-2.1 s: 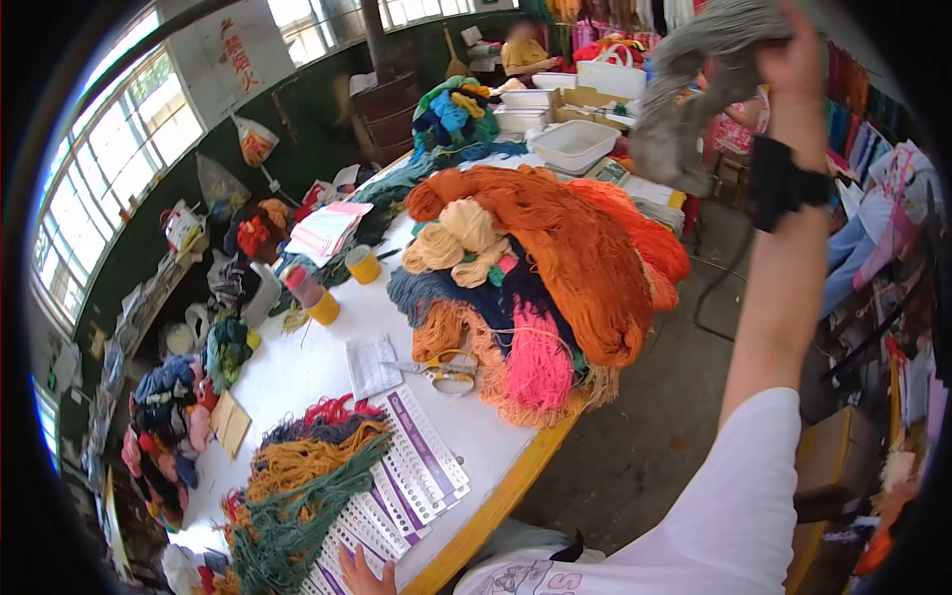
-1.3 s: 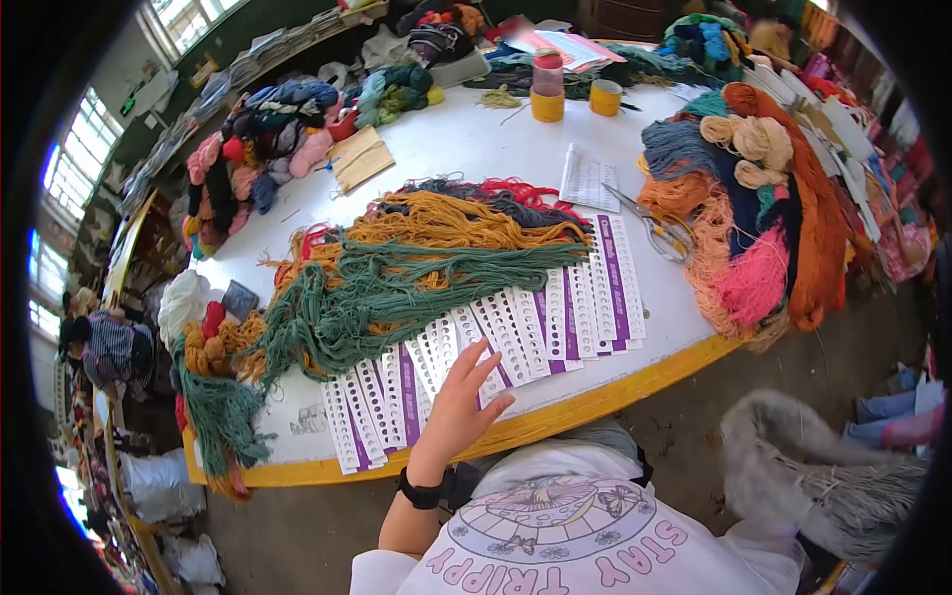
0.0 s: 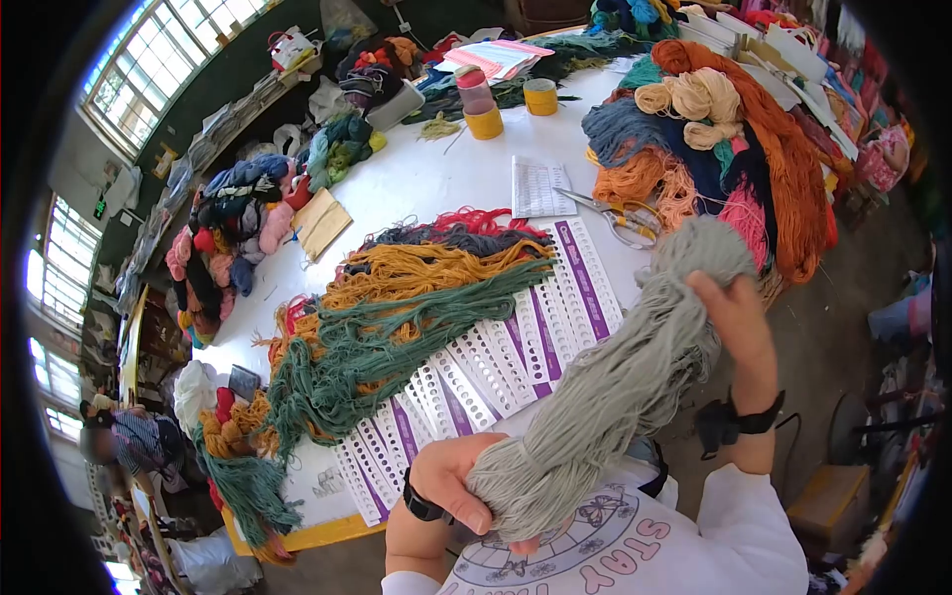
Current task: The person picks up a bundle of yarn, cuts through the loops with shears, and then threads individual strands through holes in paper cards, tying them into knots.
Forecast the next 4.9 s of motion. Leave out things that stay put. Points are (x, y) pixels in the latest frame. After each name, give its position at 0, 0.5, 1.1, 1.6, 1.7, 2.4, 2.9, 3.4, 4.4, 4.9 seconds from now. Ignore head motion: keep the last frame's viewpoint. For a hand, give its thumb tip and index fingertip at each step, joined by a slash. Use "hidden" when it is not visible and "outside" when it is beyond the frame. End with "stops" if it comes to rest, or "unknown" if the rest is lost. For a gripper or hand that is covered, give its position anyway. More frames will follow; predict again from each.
grey-green yarn skein: (617, 387) (576, 424) (547, 474) (528, 494) (523, 494) (497, 481) (510, 483) (470, 515) (402, 569) outside
left hand: (472, 522)/(558, 497) (417, 538)/(547, 478) (405, 550)/(520, 478) (399, 557)/(493, 471) (400, 555)/(489, 469) (390, 555)/(449, 460) (401, 565)/(433, 465) outside/(379, 536) outside/(433, 561) outside
right hand: (692, 274)/(686, 256) (640, 437)/(593, 328) (590, 479)/(539, 442) (591, 476)/(543, 455) (594, 473)/(547, 452) (673, 377)/(661, 327) (626, 328)/(632, 281) (474, 437)/(419, 390) (381, 547)/(329, 559) (358, 528)/(323, 518)

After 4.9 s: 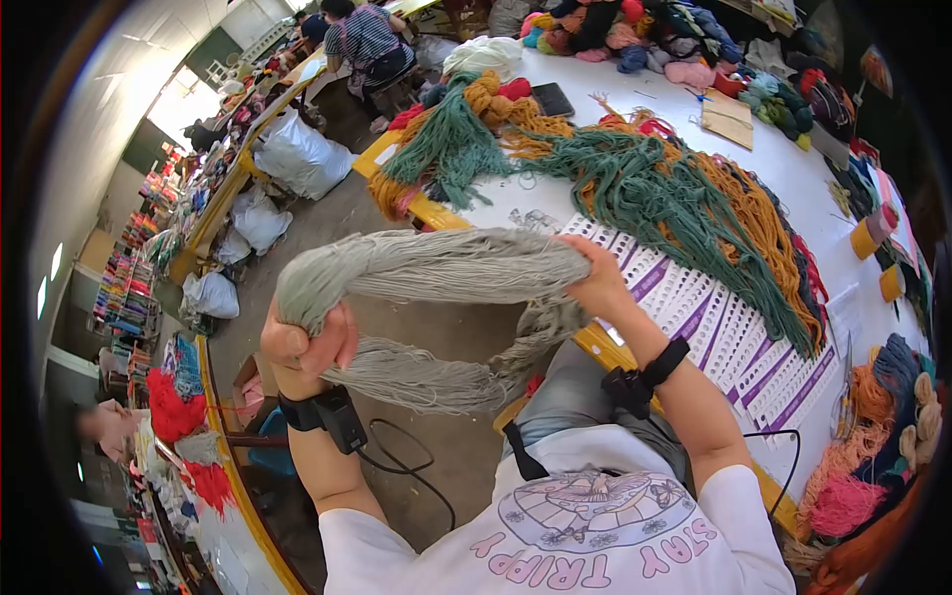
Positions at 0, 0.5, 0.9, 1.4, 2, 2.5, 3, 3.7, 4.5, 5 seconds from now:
grey-green yarn skein: (431, 268) (542, 289) (545, 272) (425, 271) (526, 258) (447, 313) (516, 359) (519, 348) (511, 340) (489, 324)
large shears with yellow and silver handles: (845, 384) (845, 384) (845, 384) (845, 384) (845, 384) (845, 384) (845, 384) (850, 403) (869, 494) hidden
left hand: (296, 358)/(346, 290) (475, 386)/(489, 345) (480, 384)/(528, 366) (366, 205)/(458, 197) (433, 441)/(450, 431) (421, 388)/(455, 327) (398, 337)/(420, 365) (466, 315)/(480, 326) (473, 300)/(484, 308) (484, 291)/(494, 299)
right hand: (558, 279)/(553, 238) (603, 179)/(583, 183) (563, 186)/(550, 155) (533, 265)/(513, 245) (582, 198)/(558, 158) (419, 363)/(378, 307) (810, 336)/(810, 323) (844, 412)/(863, 402) (853, 501)/(883, 501) unknown

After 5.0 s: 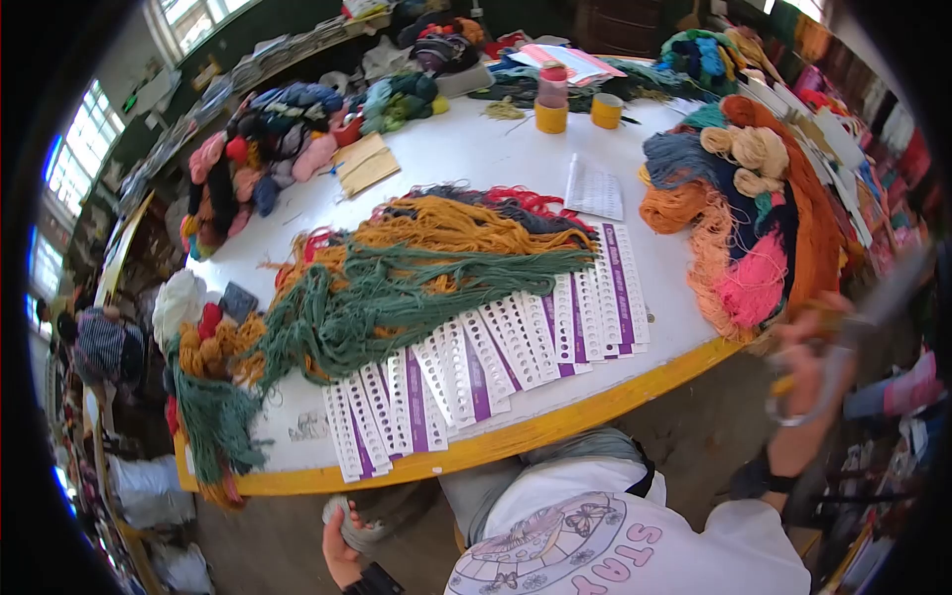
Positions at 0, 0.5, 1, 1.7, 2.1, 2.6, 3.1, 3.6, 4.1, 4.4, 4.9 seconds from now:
grey-green yarn skein: (364, 524) (286, 567) (299, 559) (310, 555) (318, 560) (330, 565) (343, 567) (311, 562) (322, 560) (321, 549) (326, 563)
large shears with yellow and silver handles: (845, 339) (363, 547) (349, 555) (359, 551) (362, 552) (361, 555) (360, 554) (373, 553) (351, 556) stops
left hand: (335, 509)/(346, 505) (275, 555)/(290, 552) (304, 559)/(315, 560) (315, 555)/(325, 554) (311, 561)/(325, 564) (330, 563)/(345, 567) (328, 558)/(346, 589) (287, 558)/(315, 570) (308, 560)/(329, 570) (301, 556)/(307, 561) (310, 565)/(316, 573)
right hand: (800, 336)/(822, 291) (355, 526)/(383, 563) (353, 568)/(363, 570) (360, 561)/(378, 566) (364, 565)/(381, 566) (363, 565)/(393, 563) (360, 566)/(381, 571) (369, 545)/(394, 570) (353, 573)/(368, 574) (345, 563)/(370, 564) (345, 568)/(369, 573)

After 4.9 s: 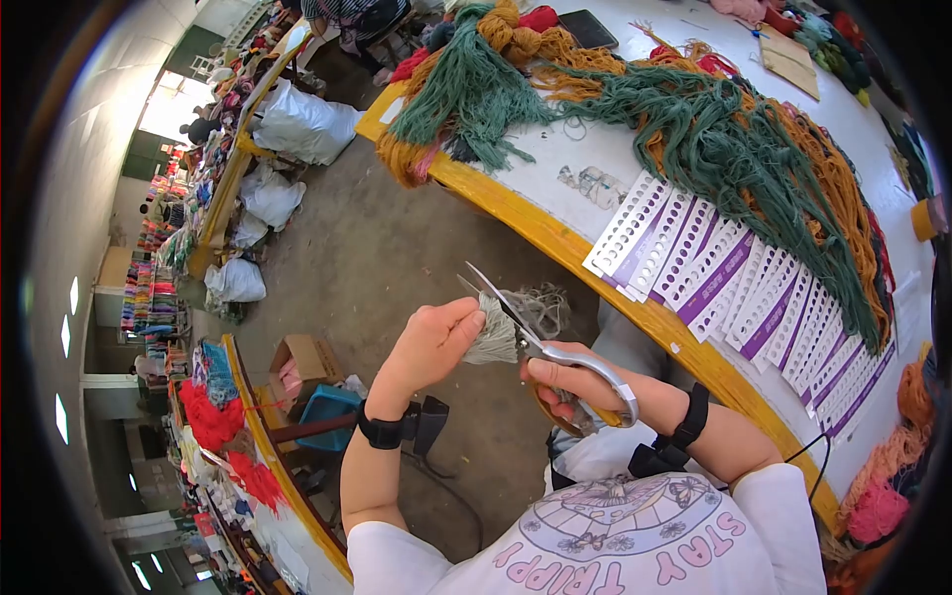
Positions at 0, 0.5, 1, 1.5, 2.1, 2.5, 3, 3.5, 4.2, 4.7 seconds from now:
grey-green yarn skein: (498, 330) (465, 326) (428, 307) (479, 314) (454, 322) (458, 328) (467, 342) (502, 345) (503, 389) (462, 370)
large shears with yellow and silver handles: (541, 353) (551, 365) (491, 317) (509, 171) (564, 391) (549, 376) (516, 346) (536, 286) (456, 347) (486, 204)
left hand: (479, 318)/(469, 328) (440, 288)/(462, 294) (390, 286)/(420, 276) (522, 408)/(536, 391) (487, 328)/(489, 288) (497, 328)/(492, 283) (505, 337)/(500, 305) (509, 382)/(514, 359) (488, 398)/(493, 379) (454, 420)/(458, 420)
right hand: (532, 365)/(537, 387) (558, 352)/(542, 401) (467, 376)/(460, 307) (478, 219)/(496, 194) (589, 409)/(584, 426) (575, 389)/(564, 413) (527, 335)/(521, 385) (532, 257)/(530, 311) (481, 361)/(465, 336) (521, 208)/(499, 189)

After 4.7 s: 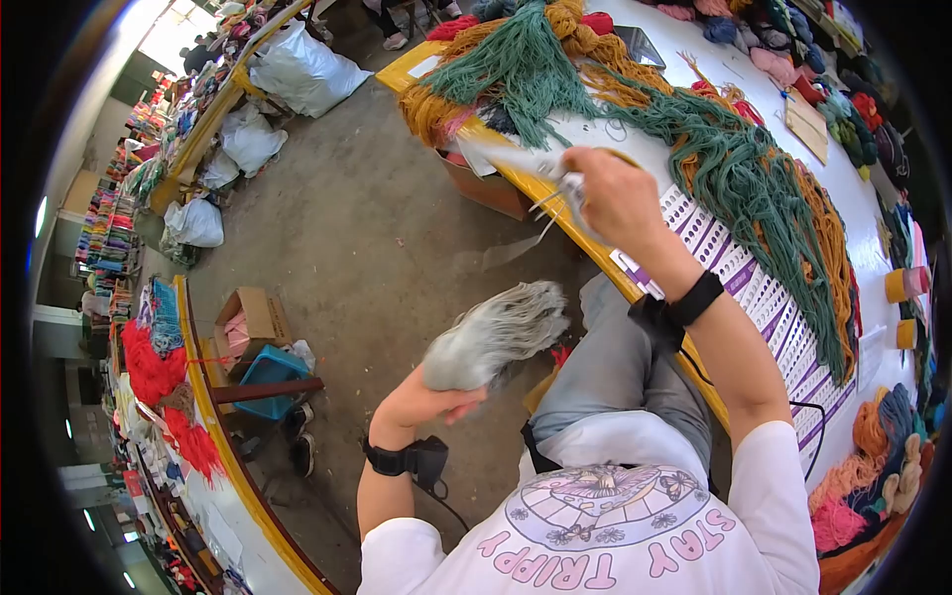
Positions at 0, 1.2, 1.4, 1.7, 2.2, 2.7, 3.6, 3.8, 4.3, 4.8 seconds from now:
grey-green yarn skein: (491, 339) (507, 292) (507, 327) (488, 306) (485, 304) (490, 303) (468, 283) (403, 278) (306, 401) (442, 356)
large shears with yellow and silver handles: (553, 171) (560, 149) (618, 281) (612, 366) (601, 360) (596, 345) (574, 272) (584, 319) (523, 318) (576, 255)
left hand: (475, 395)/(479, 395) (484, 355)/(526, 358) (440, 251)/(445, 266) (428, 244)/(433, 261) (429, 242)/(435, 259) (442, 240)/(447, 254) (379, 254)/(413, 263) (268, 245)/(298, 251) (69, 418)/(77, 423) (484, 327)/(487, 307)
right hand: (585, 185)/(574, 161) (530, 175)/(552, 156) (632, 321)/(597, 301) (646, 398)/(604, 391) (627, 389)/(598, 386) (624, 378)/(591, 373) (559, 326)/(560, 293) (588, 351)/(597, 324) (521, 312)/(502, 334) (601, 236)/(542, 248)

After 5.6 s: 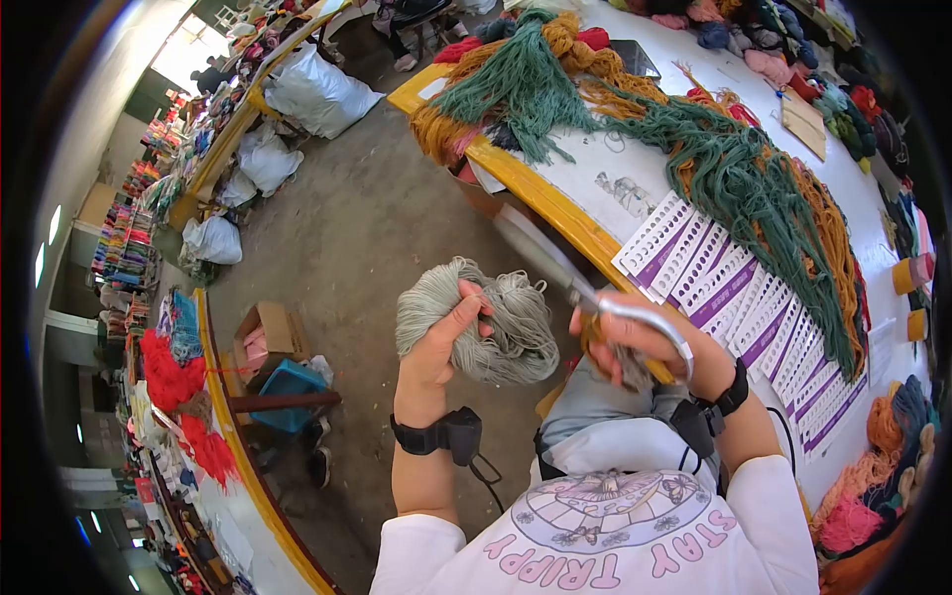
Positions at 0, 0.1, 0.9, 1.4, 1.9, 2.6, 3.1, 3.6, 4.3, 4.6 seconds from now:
grey-green yarn skein: (469, 320) (464, 318) (463, 310) (468, 317) (416, 344) (422, 345) (589, 360) (606, 349) (563, 344) (490, 338)
large shears with yellow and silver handles: (589, 302) (580, 331) (559, 334) (540, 271) (592, 304) (733, 275) (721, 332) (692, 331) (708, 306) (773, 350)
left hand: (474, 298)/(474, 292) (469, 293)/(469, 285) (468, 298)/(472, 286) (497, 304)/(497, 289) (267, 324)/(282, 324) (241, 353)/(252, 355) (622, 374)/(623, 366) (612, 352)/(615, 346) (538, 335)/(541, 325) (432, 310)/(444, 297)
right hand: (601, 319)/(585, 331) (598, 341)/(580, 365) (575, 344)/(563, 371) (510, 307)/(514, 266) (594, 326)/(598, 296) (693, 293)/(705, 269) (708, 354)/(719, 328) (672, 361)/(684, 331) (689, 354)/(681, 312) (744, 415)/(745, 366)

